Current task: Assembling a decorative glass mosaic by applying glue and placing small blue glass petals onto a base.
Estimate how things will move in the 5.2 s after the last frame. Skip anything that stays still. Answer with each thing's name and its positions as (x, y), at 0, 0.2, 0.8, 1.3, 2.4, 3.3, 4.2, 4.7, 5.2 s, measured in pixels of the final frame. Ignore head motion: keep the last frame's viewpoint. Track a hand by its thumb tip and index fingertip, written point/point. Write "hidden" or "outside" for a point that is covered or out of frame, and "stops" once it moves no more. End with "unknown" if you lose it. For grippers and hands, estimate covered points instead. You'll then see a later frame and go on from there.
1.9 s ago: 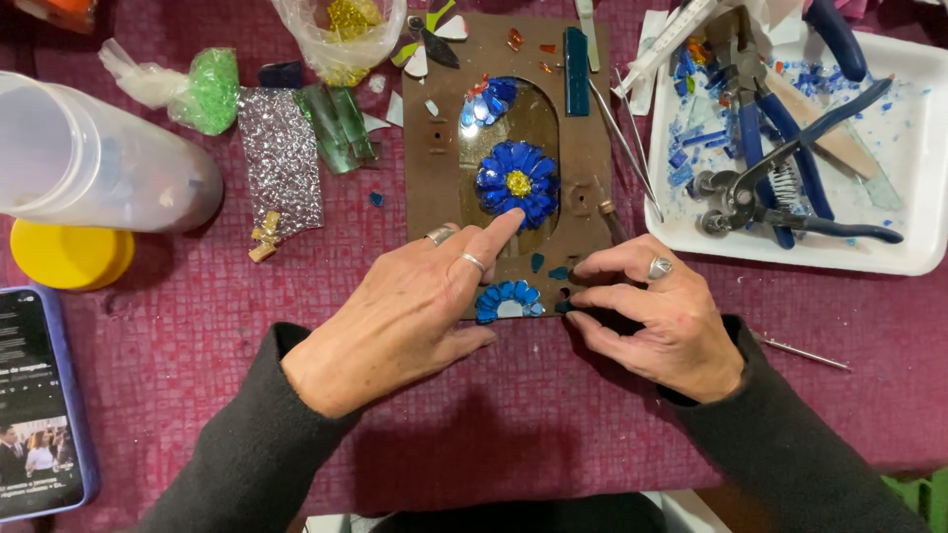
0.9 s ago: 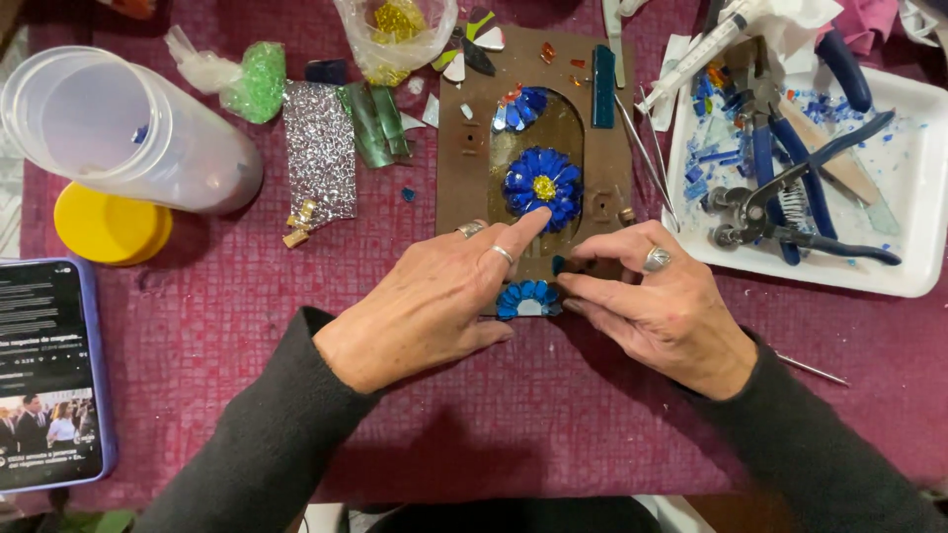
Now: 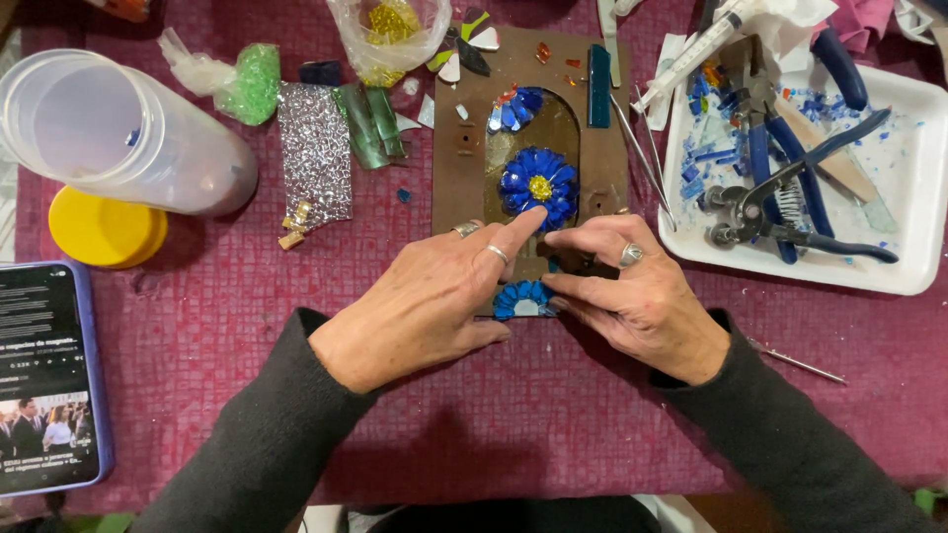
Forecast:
right hand: (558, 309)/(546, 280) (560, 309)/(548, 280) (568, 311)/(564, 287) (589, 274)/(593, 256) (532, 310)/(534, 274) (538, 280)/(536, 248) (523, 314)/(519, 272) (522, 311)/(520, 278) (532, 316)/(532, 293)

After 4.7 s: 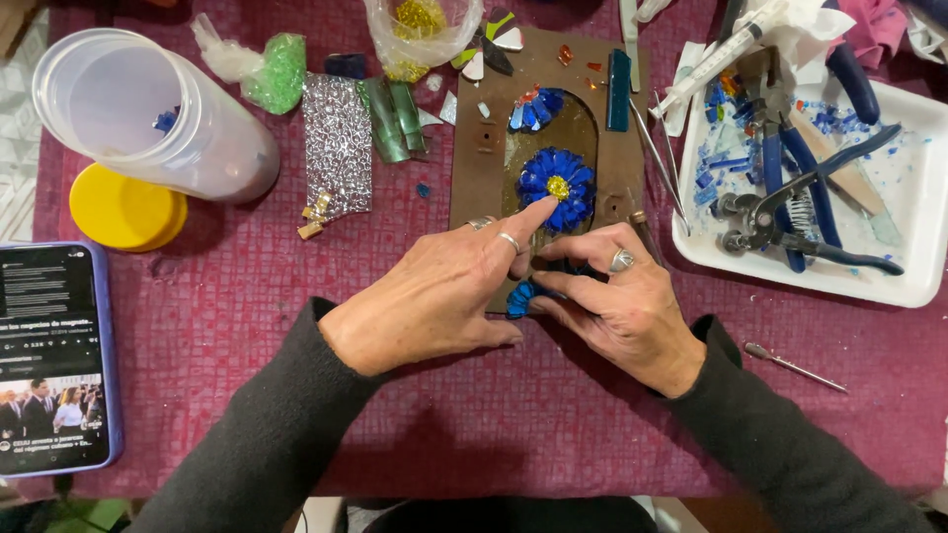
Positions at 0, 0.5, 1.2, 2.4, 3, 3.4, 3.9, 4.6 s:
left hand: (513, 336)/(549, 191) (515, 337)/(551, 191) (510, 334)/(544, 171) (483, 286)/(527, 178) (472, 298)/(529, 196) (470, 300)/(524, 202) (457, 272)/(505, 173) (524, 313)/(547, 284)
right hand: (536, 307)/(536, 274) (545, 312)/(547, 289) (539, 269)/(542, 253) (548, 330)/(532, 290) (560, 338)/(540, 305) (546, 338)/(529, 300) (561, 332)/(549, 302) (596, 328)/(594, 324)

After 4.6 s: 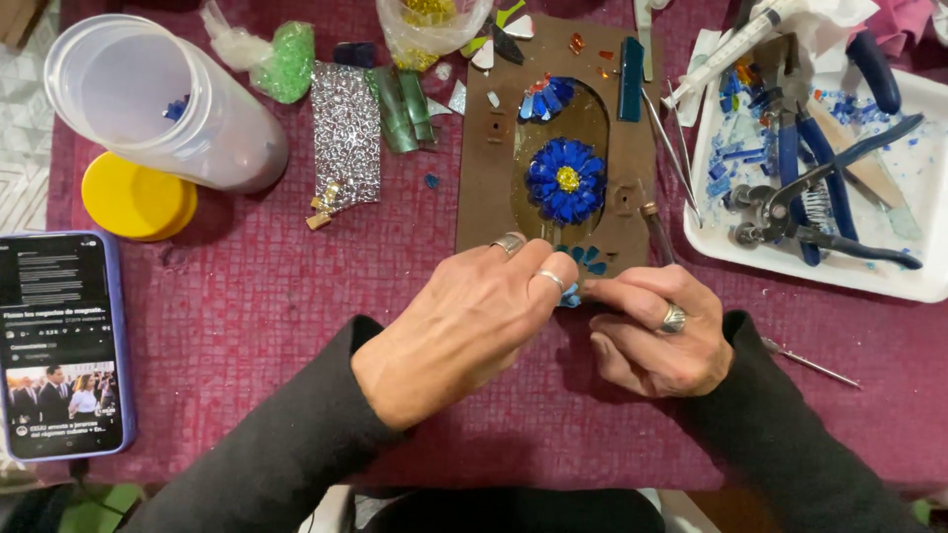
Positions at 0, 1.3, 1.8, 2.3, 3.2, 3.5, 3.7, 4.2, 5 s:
clear plastic glue syringe: (721, 59) (721, 59) (721, 59) (721, 59) (737, 14) (690, 60) (707, 55) outside (626, 242)
left hand: (526, 308)/(549, 278) (521, 319)/(553, 292) (535, 316)/(553, 293) (495, 265)/(494, 233) (488, 193)/(527, 162) (503, 189)/(518, 172) (489, 177)/(494, 140) (474, 188)/(491, 127) (461, 187)/(481, 135)
right hand: (599, 323)/(597, 319) (619, 302)/(618, 303) (721, 276)/(700, 275) (770, 208)/(780, 206) outside (737, 53)/(735, 48) (779, 23)/(765, 17) outside (675, 167)/(648, 218)

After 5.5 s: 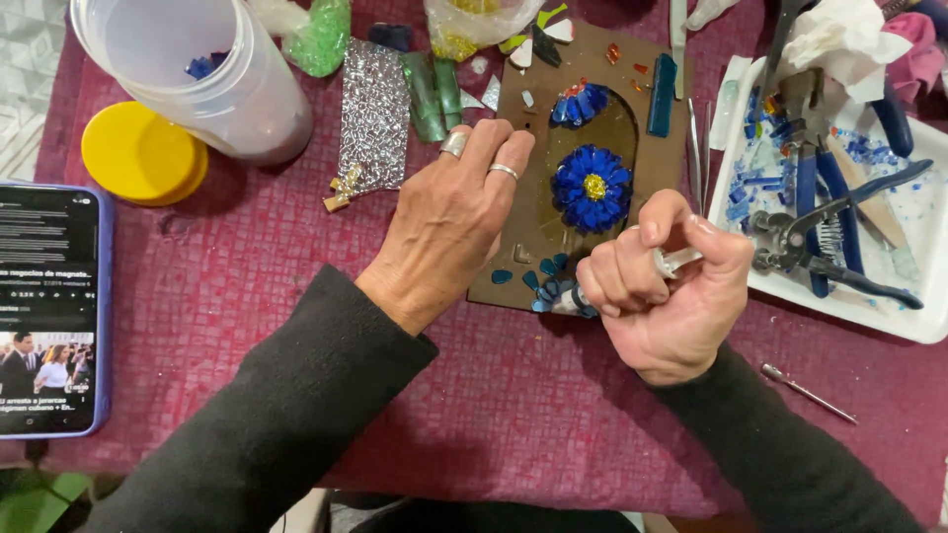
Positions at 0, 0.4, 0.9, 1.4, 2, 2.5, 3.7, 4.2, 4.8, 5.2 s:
right hand: (705, 218)/(658, 255) (697, 237)/(647, 265) (682, 236)/(639, 258) (688, 232)/(645, 257) (697, 225)/(652, 252) (702, 220)/(657, 248) (707, 218)/(660, 244) (712, 215)/(666, 241) (718, 208)/(672, 232) (718, 209)/(673, 235)

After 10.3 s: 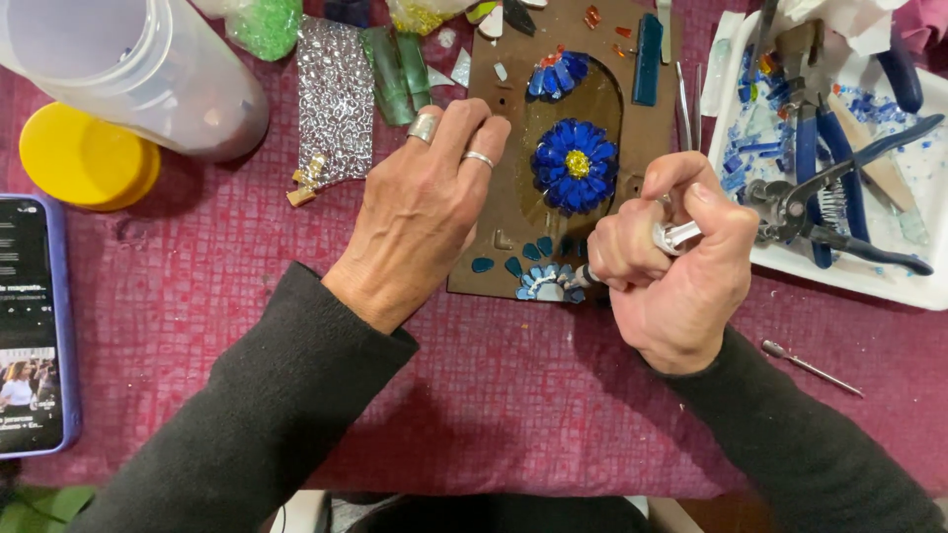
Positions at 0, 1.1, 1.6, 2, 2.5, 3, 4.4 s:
clear plastic glue syringe: (630, 255) (618, 267) (621, 262) (622, 261) (630, 257) (831, 138) (747, 48)
left hand: (454, 173)/(493, 118) (453, 171)/(492, 119) (455, 171)/(492, 118) (454, 173)/(491, 118) (453, 172)/(491, 116) (449, 168)/(495, 90) (482, 279)/(500, 189)
right hand: (712, 186)/(660, 208) (679, 199)/(633, 211) (684, 195)/(636, 208) (689, 196)/(641, 213) (707, 188)/(655, 207) outside/(910, 95) (751, 109)/(764, 103)

